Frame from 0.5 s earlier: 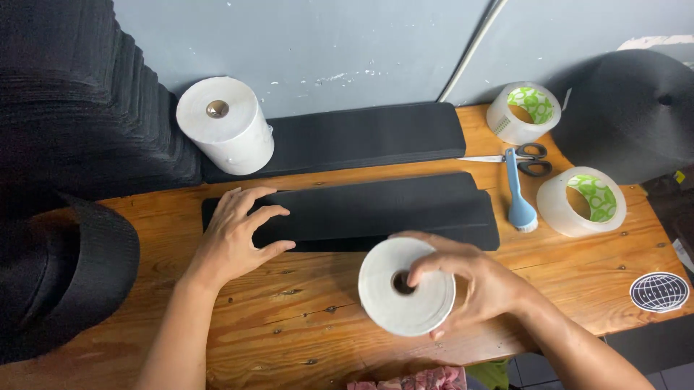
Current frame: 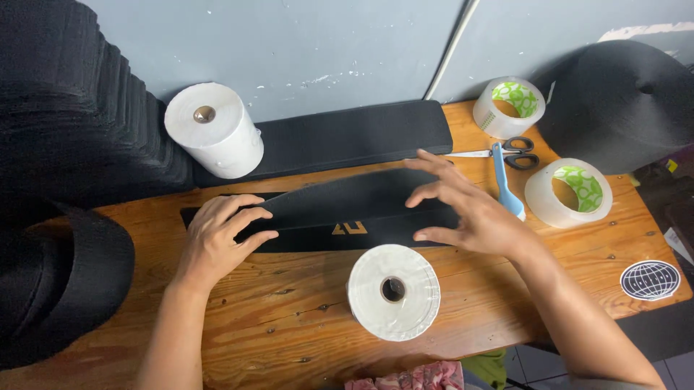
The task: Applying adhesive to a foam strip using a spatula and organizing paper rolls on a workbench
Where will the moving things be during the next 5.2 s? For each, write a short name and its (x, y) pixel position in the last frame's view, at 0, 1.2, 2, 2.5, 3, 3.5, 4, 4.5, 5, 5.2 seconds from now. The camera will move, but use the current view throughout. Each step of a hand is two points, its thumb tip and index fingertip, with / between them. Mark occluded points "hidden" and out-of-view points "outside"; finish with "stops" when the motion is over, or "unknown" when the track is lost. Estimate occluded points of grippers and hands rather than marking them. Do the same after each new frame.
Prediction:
white paper roll: (214, 129) (213, 128) (168, 113) (178, 108) (208, 114) (222, 119) (227, 123) (223, 127) stops
plain black foam strip: (342, 198) (368, 96) (365, 112) (331, 128) (322, 131) (325, 133) stops
left hand: (272, 229)/(269, 215) (255, 136)/(174, 111) (213, 131)/(114, 125) (216, 127)/(112, 110) (247, 132)/(166, 109) (256, 129)/(188, 106) (260, 133)/(201, 116) (263, 138)/(202, 118) (315, 164)/(318, 146) (316, 176)/(325, 158)
right hand: (413, 239)/(406, 204) (418, 117)/(418, 107) (417, 128)/(412, 121) (363, 139)/(359, 135) (357, 152)/(350, 145) (352, 160)/(346, 148) (356, 171)/(347, 149) (364, 169)/(353, 146) (392, 159)/(382, 137) (400, 160)/(388, 138)

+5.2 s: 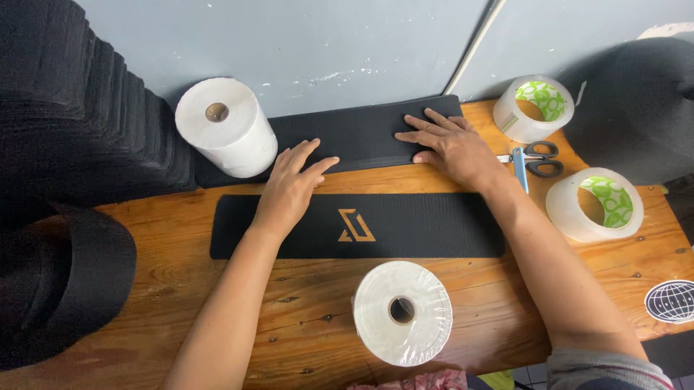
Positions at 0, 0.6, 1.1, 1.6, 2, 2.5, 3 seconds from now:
white paper roll in plastic wrap: (402, 311) (402, 311) (402, 311) (402, 311) (402, 311) (448, 126) (436, 98)
right hand: (413, 161)/(400, 136) (417, 154)/(416, 118) (409, 150)/(416, 115) (421, 161)/(424, 121) (412, 378)/(372, 307) (433, 163)/(453, 107) (411, 124)/(438, 73)

